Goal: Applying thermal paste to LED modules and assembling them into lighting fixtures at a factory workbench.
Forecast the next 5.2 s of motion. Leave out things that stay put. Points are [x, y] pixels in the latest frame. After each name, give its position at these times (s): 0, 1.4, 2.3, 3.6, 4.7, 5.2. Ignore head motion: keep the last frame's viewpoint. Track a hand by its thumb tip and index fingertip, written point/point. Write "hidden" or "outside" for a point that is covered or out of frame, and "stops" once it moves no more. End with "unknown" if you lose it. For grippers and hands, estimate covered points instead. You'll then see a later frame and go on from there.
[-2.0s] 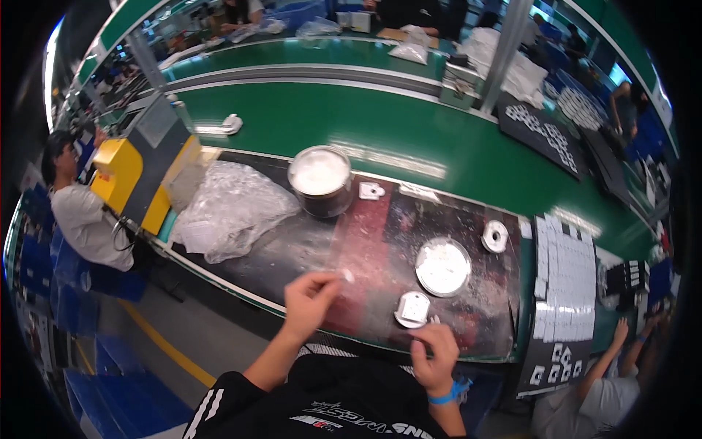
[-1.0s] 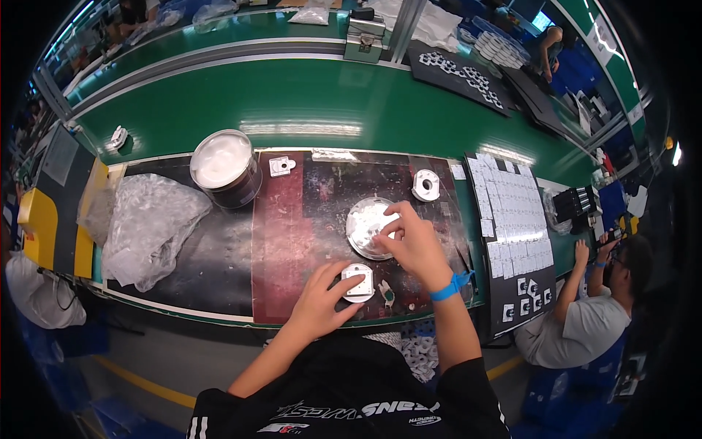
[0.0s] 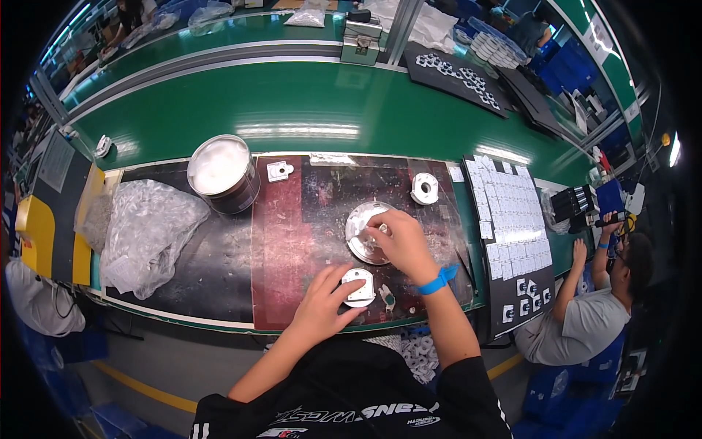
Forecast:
white round fixture housing with LED board: [358, 288] [357, 304] [360, 310] [373, 263] [361, 127] [361, 127]
white round fixture housing: [424, 189] [424, 189] [424, 189] [424, 189] [426, 187] [316, 275]
small white flat-headed pin: [363, 235] [359, 268] [359, 281] [362, 231] [319, 110] [319, 110]
left hand: [360, 309]/[361, 282] [360, 326]/[357, 295] [359, 332]/[358, 301] [369, 280]/[354, 218] [417, 207]/[427, 174] [327, 304]/[306, 243]
right hand: [371, 231]/[373, 227] [360, 272]/[364, 262] [366, 286]/[364, 276] [405, 287]/[399, 274] [389, 299]/[390, 293] [390, 299]/[390, 296]

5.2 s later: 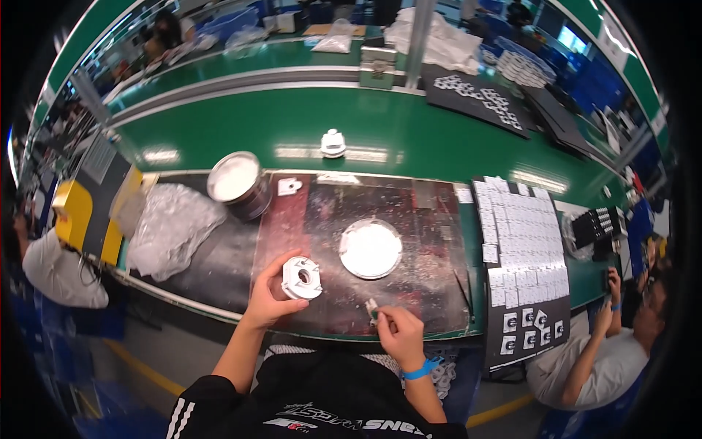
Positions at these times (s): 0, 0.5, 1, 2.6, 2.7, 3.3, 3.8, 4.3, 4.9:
white round fixture housing: [302, 279] [324, 300] [328, 288] [335, 291] stops
square LED module with lens: [511, 322] [511, 322] [510, 320] [336, 292] stops
left hand: [311, 307]/[301, 250] [326, 318]/[320, 290] [323, 309]/[313, 266] [340, 312]/[330, 269] [341, 311]/[332, 270] [342, 310]/[332, 271] [343, 313]/[336, 275] [344, 313]/[340, 282] [344, 313]/[333, 269]
right hand: [380, 315]/[380, 312] [426, 328]/[427, 326] [506, 323]/[516, 319] [342, 305]/[336, 288] [339, 305]/[336, 287] [344, 304]/[337, 288] [347, 306]/[341, 291] stops

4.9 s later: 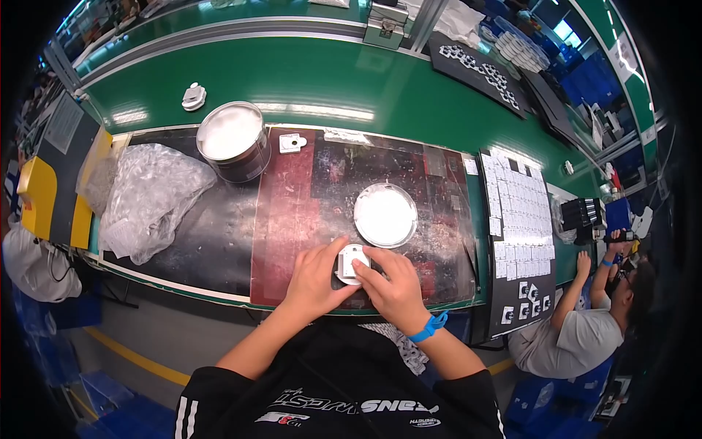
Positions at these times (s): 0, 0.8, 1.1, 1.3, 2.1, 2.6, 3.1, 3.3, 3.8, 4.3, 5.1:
white round fixture housing: [351, 264] [351, 266] [360, 287] [369, 297] [350, 266] stops
small white flat-headed pin: hidden hidden hidden hidden hidden hidden [224, 216] [360, 284] [369, 244] [375, 213] [365, 207]
square LED module with lens: [352, 264] [353, 266] [363, 282] [374, 292] [350, 265] stops
left hand: [355, 284]/[346, 238] [353, 287]/[349, 241] [362, 300]/[358, 256] [364, 312]/[374, 263] [246, 232]/[242, 220] [192, 190]/[187, 186] [212, 227]/[207, 230] [329, 283]/[325, 285] [360, 297]/[363, 288] [352, 283]/[345, 249] [356, 288]/[352, 250]
right hand: [362, 280]/[356, 264] [362, 289]/[356, 267] [382, 285]/[377, 260] [385, 280]/[366, 261] [375, 281]/[383, 260] [368, 286]/[374, 269] [364, 289]/[365, 279] [356, 296]/[361, 278] [380, 277]/[389, 260] [380, 213]/[381, 208] [367, 207]/[370, 199]

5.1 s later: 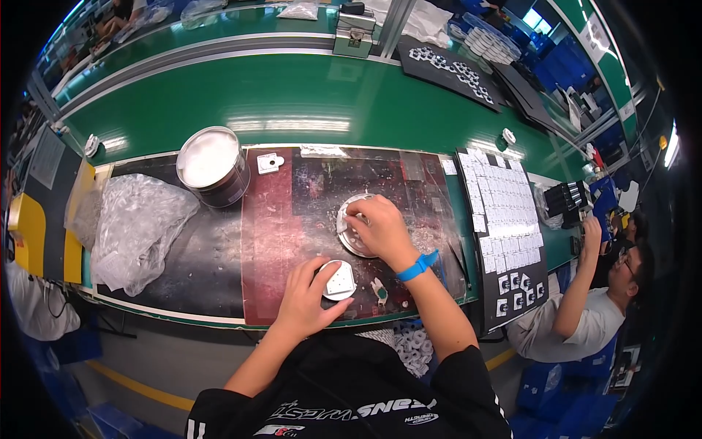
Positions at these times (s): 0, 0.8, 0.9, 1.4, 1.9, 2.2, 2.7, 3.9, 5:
white round fixture housing: [337, 281] [352, 298] [356, 300] [355, 300] [354, 304] [355, 302] [332, 170] [254, 111] [254, 111]
white round fixture housing: [508, 136] [508, 136] [508, 136] [508, 136] [508, 136] [508, 136] [508, 136] [453, 120] [336, 281]
small white flat-headed pin: [346, 221] [362, 255] [358, 258] [356, 261] [357, 266] [354, 276] [331, 149] [254, 99] [254, 99]
square LED module with lens: [339, 280] [356, 298] [360, 299] [361, 298] [361, 300] [362, 300] [341, 164] hidden hidden
left hand: [347, 299]/[338, 263] [360, 324]/[358, 289] [364, 325]/[364, 290] [365, 326]/[365, 290] [365, 328]/[365, 293] [365, 330]/[361, 296] [348, 193]/[330, 145] [426, 128]/[435, 115] [331, 298]/[326, 255]
right hand: [349, 219]/[350, 211] [367, 253]/[368, 242] [364, 255]/[366, 245] [366, 259]/[365, 250] [366, 273]/[368, 261] [370, 280]/[362, 276] [400, 282]/[396, 275] [368, 298]/[374, 285] [494, 283]/[501, 276]

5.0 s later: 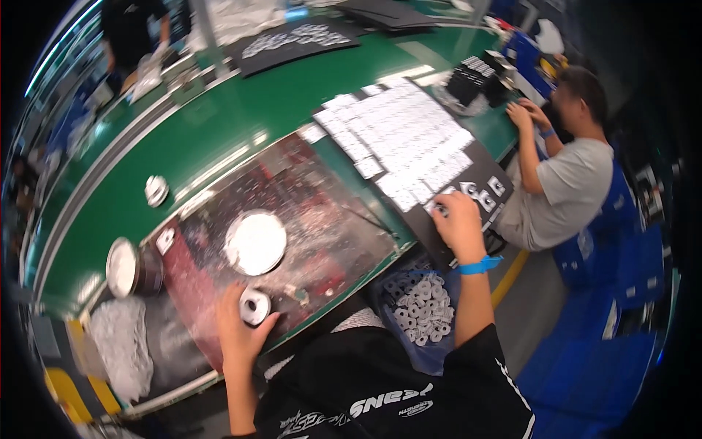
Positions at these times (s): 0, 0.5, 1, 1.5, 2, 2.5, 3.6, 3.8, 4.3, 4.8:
square LED module with lens: [440, 209] [317, 278] [287, 283] [291, 292] [275, 309] [257, 328] [266, 299] [254, 311] stops
left hand: [274, 318]/[242, 286] [287, 325]/[244, 295] [266, 324]/[256, 290] [266, 301]/[265, 294] [241, 308]/[232, 299] [258, 332]/[249, 318] [280, 326]/[241, 295] [281, 321]/[243, 293] stops
right hand: [436, 213]/[441, 202] [330, 277]/[321, 259] [299, 287]/[294, 264] [301, 297]/[295, 279] [289, 315]/[275, 297] [273, 334]/[257, 317] [287, 300]/[266, 276] [273, 320]/[259, 307] [275, 320]/[258, 314] [278, 320]/[258, 316]

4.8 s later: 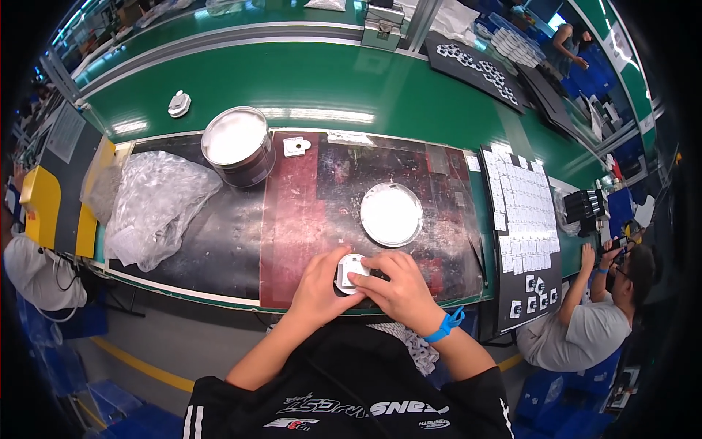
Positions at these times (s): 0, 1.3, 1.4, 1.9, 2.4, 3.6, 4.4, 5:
white round fixture housing: [351, 274] [350, 272] [351, 271] [373, 268] [370, 270] [370, 270] [370, 270] [370, 276]
small white flat-headed pin: hidden hidden hidden hidden hidden [392, 231] [371, 210] [396, 234]
square LED module with lens: [353, 274] [354, 272] [355, 271] [373, 266] [371, 268] [371, 268] [372, 268] [373, 275]
left hand: [359, 292]/[347, 247] [355, 291]/[346, 248] [357, 291]/[347, 247] [375, 288]/[368, 243] [202, 199]/[200, 189] [369, 295]/[359, 255] [371, 292]/[368, 248] [371, 299]/[371, 271]
right hand: [364, 293]/[353, 279] [361, 296]/[350, 280] [364, 295]/[352, 278] [391, 290]/[389, 265] [416, 274]/[411, 264] [396, 241]/[399, 235] [379, 215]/[378, 198] [401, 236]/[401, 220]

